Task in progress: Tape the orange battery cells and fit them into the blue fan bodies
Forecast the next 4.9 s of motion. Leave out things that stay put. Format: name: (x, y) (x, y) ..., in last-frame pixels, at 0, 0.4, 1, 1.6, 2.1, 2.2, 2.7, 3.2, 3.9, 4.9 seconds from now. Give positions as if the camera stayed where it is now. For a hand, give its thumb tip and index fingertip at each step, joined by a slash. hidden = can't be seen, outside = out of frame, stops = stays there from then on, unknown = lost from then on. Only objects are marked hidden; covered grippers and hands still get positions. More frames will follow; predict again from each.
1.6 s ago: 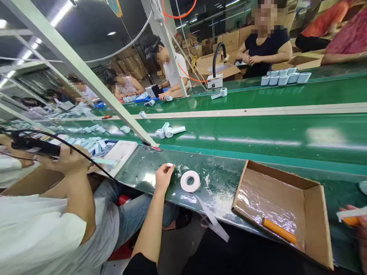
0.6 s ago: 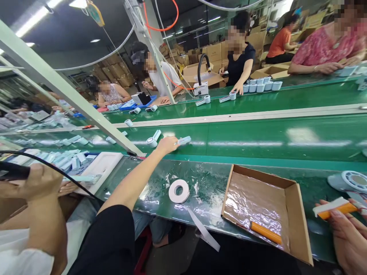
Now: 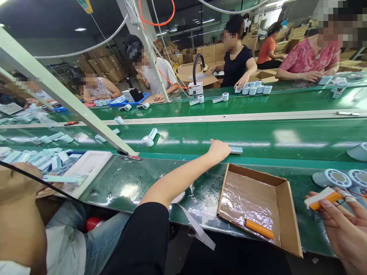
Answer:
white tape roll: (178, 196) (178, 196) (178, 196) (178, 196) (178, 196) (178, 196) (178, 196) (176, 192) (176, 192) (223, 225)
orange battery cell: (325, 199) (299, 165) (245, 143) (242, 146) hidden hidden hidden hidden (296, 143) (296, 143)
orange battery cell: (259, 229) (259, 229) (259, 229) (259, 229) (259, 229) (259, 229) (259, 229) (259, 229) (259, 229) (241, 214)
light blue fan body: (232, 150) (232, 154) (233, 149) (238, 149) (238, 146) (238, 146) (240, 145) (248, 140) (284, 140) (284, 140)
left hand: (222, 151)/(224, 151) (226, 155)/(227, 154) (232, 142)/(232, 142) (235, 137)/(237, 136) (237, 138)/(237, 132) (239, 137)/(238, 132) (243, 135)/(243, 130) (174, 200)/(176, 192) (174, 198)/(176, 194) (202, 221)/(216, 224)
right hand: (321, 198)/(328, 188) (294, 165)/(300, 150) (246, 147)/(243, 139) (242, 149)/(243, 147) (246, 153)/(241, 149) (246, 152)/(243, 149) (245, 155)/(249, 151) (254, 144)/(250, 143) (219, 258)/(226, 248) (236, 229)/(236, 214)

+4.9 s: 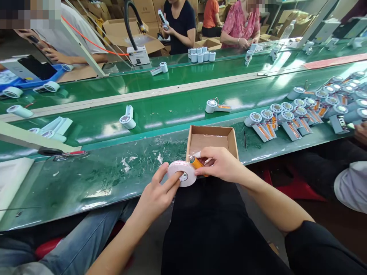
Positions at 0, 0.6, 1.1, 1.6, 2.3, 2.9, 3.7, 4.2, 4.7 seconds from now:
white tape roll: (182, 173) (190, 171) (143, 163) (143, 163) (143, 163) hidden hidden hidden hidden
shallow cardboard tray with plastic liner: (212, 142) (212, 142) (212, 142) (212, 142) (212, 142) (212, 142) (241, 174) (337, 253) (301, 236)
orange battery cell: (197, 163) (213, 154) hidden hidden (186, 115) (190, 105) (195, 94) stops
light blue fan body: (128, 118) (128, 118) (133, 119) (179, 118) (180, 119) (178, 117) (201, 97) stops
left hand: (170, 185)/(182, 182) (195, 184)/(193, 178) (139, 130)/(136, 130) (173, 127)/(177, 123) (177, 113)/(177, 114) (185, 107)/(181, 105) (193, 147)/(188, 132) unknown
right hand: (195, 174)/(194, 165) (215, 149)/(217, 141) unknown

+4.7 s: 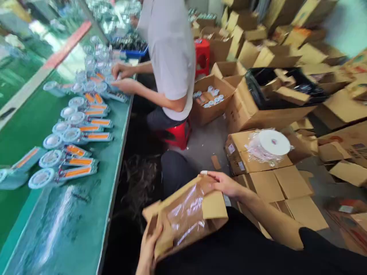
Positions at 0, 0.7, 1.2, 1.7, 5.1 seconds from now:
shallow cardboard tray with plastic liner: (186, 215) (189, 218) (257, 91) hidden hidden
left hand: (164, 208)/(162, 205) (159, 210)/(161, 214) (141, 191)/(148, 189) (147, 238)/(152, 234) (154, 178)/(149, 181)
right hand: (206, 189)/(199, 178) (189, 186)/(186, 185) (268, 92)/(263, 96) (175, 162)/(176, 162) (306, 226)/(300, 222)

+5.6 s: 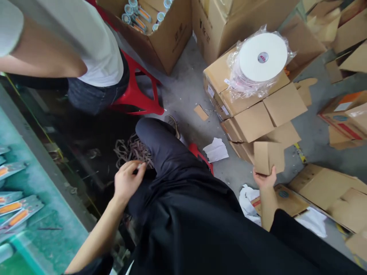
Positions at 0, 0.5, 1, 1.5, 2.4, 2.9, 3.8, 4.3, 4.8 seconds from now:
cardboard box of battery cells: (268, 157) (218, 150) (135, 191) outside hidden hidden outside stops
cardboard box lid: (274, 157) (218, 149) (112, 230) outside (80, 242) outside hidden hidden hidden
right hand: (272, 165)/(265, 163) (224, 162)/(224, 159) (152, 200)/(146, 178) outside (72, 207)/(83, 182) outside outside outside outside

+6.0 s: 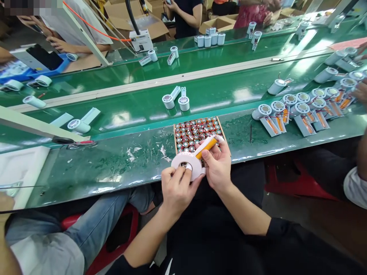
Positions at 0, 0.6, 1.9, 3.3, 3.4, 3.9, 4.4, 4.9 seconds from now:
white tape roll: (186, 166) (141, 175) (141, 175) (128, 169) (126, 170) (115, 171) (149, 168) (158, 165)
orange battery cell: (206, 148) (276, 158) (220, 103) hidden hidden (238, 95) stops
light blue fan body: (184, 100) (184, 100) (208, 111) (216, 96) (216, 94) (231, 91) stops
left hand: (198, 175)/(193, 170) (181, 106)/(175, 104) (204, 111)/(205, 110) (129, 181)/(129, 173) (131, 180)/(132, 174) (126, 181)/(124, 173) (145, 182)/(153, 176) (153, 179)/(161, 175)
right hand: (202, 151)/(212, 137) (277, 153)/(282, 146) (218, 101)/(217, 94) (214, 96)/(217, 99) (208, 102)/(209, 102) (168, 219)/(175, 215) (181, 160)/(180, 158) (199, 146)/(200, 140)

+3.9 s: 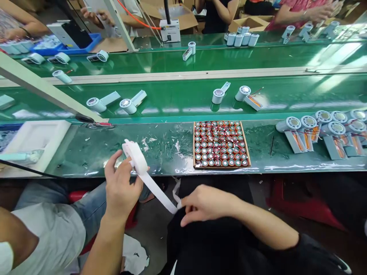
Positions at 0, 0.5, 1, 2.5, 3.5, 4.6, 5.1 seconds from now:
white tape roll: (135, 157) (168, 160) (177, 159) (149, 136) stops
light blue fan body: (220, 93) (220, 93) (220, 93) (220, 93) (237, 107) (263, 98) (234, 107)
orange battery cell: hidden hidden (222, 147) (309, 158) (265, 103) (275, 96) (239, 109)
left hand: (143, 169)/(143, 160) (160, 173)/(170, 169) (170, 172)/(179, 170) (182, 117)/(180, 113) (226, 113)/(225, 112) (248, 103)/(248, 103) (227, 106)/(229, 106)
right hand: (181, 216)/(186, 213) (198, 159)/(197, 155) (228, 148)/(228, 142) (315, 155)/(319, 150) (263, 104)/(266, 96) (277, 96)/(287, 88) (236, 110)/(236, 104)

